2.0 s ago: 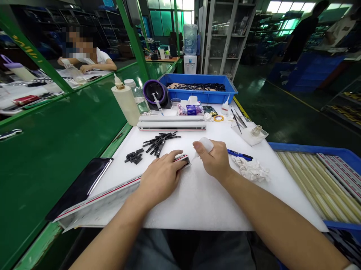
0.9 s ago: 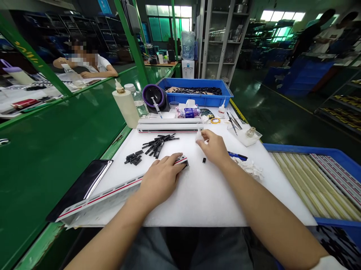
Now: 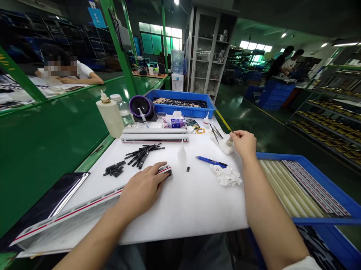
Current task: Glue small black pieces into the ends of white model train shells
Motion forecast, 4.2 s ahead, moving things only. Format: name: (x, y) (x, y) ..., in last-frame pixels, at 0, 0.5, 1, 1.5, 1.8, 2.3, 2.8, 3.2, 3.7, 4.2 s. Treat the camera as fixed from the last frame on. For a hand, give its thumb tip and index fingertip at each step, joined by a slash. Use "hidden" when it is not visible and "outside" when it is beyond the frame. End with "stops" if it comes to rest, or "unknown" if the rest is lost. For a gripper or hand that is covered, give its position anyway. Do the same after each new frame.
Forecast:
white model train shell with red stripe: (99, 207) (98, 205) (98, 205) (98, 206) (95, 208) (97, 204) (99, 202) (103, 199) (101, 201) (108, 201)
thin metal applicator needle: (231, 133) (207, 148) (173, 168) (172, 169) (201, 146) hidden hidden hidden hidden hidden
small black plastic piece: (188, 170) (188, 170) (188, 170) (188, 170) (188, 170) (188, 170) (188, 170) (188, 169) (187, 170) (195, 156)
left hand: (163, 179)/(169, 177) (161, 180)/(170, 178) (162, 179)/(170, 177) (162, 179)/(170, 177) (160, 179)/(170, 177) (162, 178)/(171, 176) (162, 176)/(171, 173) (163, 175)/(170, 173) (163, 177)/(171, 174) (170, 182)/(176, 177)
right hand: (231, 135)/(232, 135) (234, 133)/(234, 137) (178, 163)/(178, 163) (175, 164)/(174, 164) (212, 141)/(212, 143) (244, 130)/(243, 131) (194, 165)/(188, 162) (197, 169)/(189, 168) (190, 171)/(188, 172) (197, 155)/(198, 156)

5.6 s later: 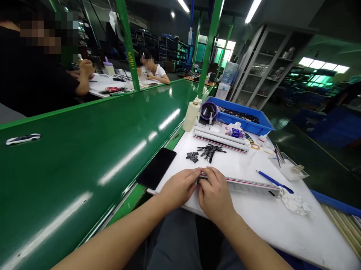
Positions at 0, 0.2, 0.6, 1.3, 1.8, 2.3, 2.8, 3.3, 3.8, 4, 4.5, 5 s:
small white glue bottle: (247, 160) (247, 160) (247, 160) (244, 142) (238, 156) (233, 161) (226, 164) (221, 165) stops
left hand: (194, 184)/(202, 171) (193, 183)/(200, 173) (197, 184)/(196, 183) (205, 176)/(203, 173) (208, 178)/(202, 176) (209, 177)/(201, 175) (211, 177)/(202, 175) (210, 176)/(202, 174) stops
right hand: (202, 185)/(195, 181) (214, 184)/(206, 181) (259, 163)/(265, 152) (252, 137)/(248, 130) (240, 148)/(231, 156) (232, 153)/(224, 162) (224, 157)/(219, 166) (216, 160)/(221, 173) stops

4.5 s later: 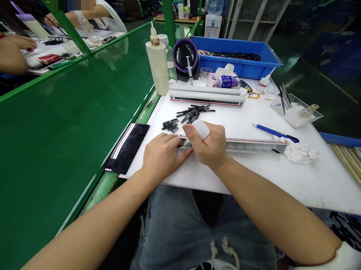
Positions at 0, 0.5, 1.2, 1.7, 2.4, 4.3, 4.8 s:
white model train shell with red stripe: (231, 146) (230, 145) (220, 145) (217, 144) (222, 144) (214, 143) (212, 143)
small white glue bottle: (198, 130) (199, 130) (310, 74) (269, 103) (258, 107) stops
thin metal applicator needle: hidden hidden hidden hidden outside (332, 95) (310, 102)
right hand: (184, 125)/(198, 144) (186, 125)/(198, 143) (308, 73)/(305, 68) (274, 107)/(277, 96) outside outside/(354, 86) (320, 98)/(318, 98)

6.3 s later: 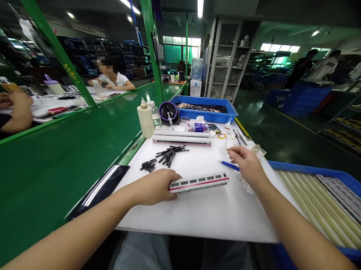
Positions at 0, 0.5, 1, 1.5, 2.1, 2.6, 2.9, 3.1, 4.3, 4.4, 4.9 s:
white model train shell with red stripe: (186, 184) (177, 187) (177, 187) (177, 187) (177, 187) (177, 187) (177, 187) (177, 187) (159, 188) (156, 186) (157, 189)
small black plastic piece: hidden hidden (206, 155) (229, 154) (227, 155) (215, 155) (219, 150) (225, 161) (211, 177) (208, 176) hidden
small black plastic piece: hidden hidden (196, 158) (206, 159) (218, 160) (209, 169) (209, 169) (209, 169) (209, 169) (209, 169) hidden
left hand: (176, 196)/(180, 192) (176, 159)/(169, 158) (203, 160)/(198, 160) (228, 155)/(226, 157) (226, 161)/(222, 164) (219, 148)/(214, 151) (217, 150)/(213, 153) (222, 160)/(223, 163) (189, 185)/(196, 182) (186, 185)/(195, 184) (198, 182)/(206, 179)
right hand: (230, 151)/(228, 151) (218, 160)/(212, 166) (219, 149)/(216, 149) (234, 149)/(233, 152) (230, 149)/(231, 155) (215, 161)/(214, 164) (225, 150)/(222, 149) (226, 157)/(225, 159) (239, 174)/(234, 171) (242, 154)/(238, 148) (224, 145)/(224, 141)

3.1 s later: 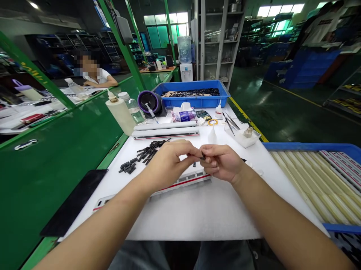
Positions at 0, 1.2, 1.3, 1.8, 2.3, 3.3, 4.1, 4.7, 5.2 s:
white model train shell with red stripe: (157, 189) (136, 193) (132, 191) (134, 194) (137, 186) (136, 187) stops
small white glue bottle: (213, 137) (213, 137) (213, 137) (211, 133) (223, 135) (205, 154) (206, 153) (242, 133) (211, 141)
small black plastic piece: (202, 157) (193, 174) (190, 173) hidden hidden hidden hidden hidden hidden
left hand: (199, 156)/(202, 159) (168, 187)/(178, 181) (164, 188)/(176, 184) (179, 182)/(190, 176) (185, 173)/(195, 170) stops
right hand: (203, 152)/(204, 154) (222, 170)/(215, 168) (226, 145)/(222, 137) (209, 134)/(210, 129) (224, 126)/(216, 135) (193, 152)/(208, 165) (194, 150)/(210, 164) (232, 126)/(223, 133) (210, 143)/(209, 137)

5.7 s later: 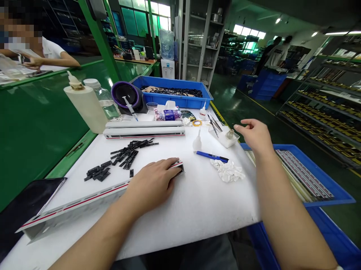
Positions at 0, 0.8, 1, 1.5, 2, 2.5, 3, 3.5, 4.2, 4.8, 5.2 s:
white model train shell with red stripe: (107, 198) (109, 198) (109, 198) (107, 199) (108, 197) (131, 193) (146, 192) (146, 192) (151, 191) (154, 188) (153, 192)
thin metal applicator needle: hidden (192, 166) (187, 167) (209, 152) hidden hidden hidden hidden hidden hidden hidden
small black plastic piece: hidden hidden hidden hidden hidden (182, 163) (182, 163) (181, 163) (183, 166) (143, 171) (63, 235)
left hand: (173, 177)/(182, 172) (171, 179)/(181, 173) (171, 180)/(181, 173) (171, 179)/(180, 173) (170, 178)/(178, 173) (185, 183)/(185, 187) (181, 163)/(180, 156) (183, 169)/(181, 163) (182, 168)/(181, 170) (134, 181)/(142, 176) (37, 255)/(59, 243)
right hand: (236, 124)/(239, 123) (203, 159)/(205, 166) (193, 163)/(193, 167) (217, 147)/(220, 151) (248, 120)/(247, 121) (241, 127)/(237, 125) (212, 145)/(208, 148) (207, 158)/(204, 155) (200, 188)/(193, 181) (194, 183)/(187, 177) (190, 183)/(182, 176)

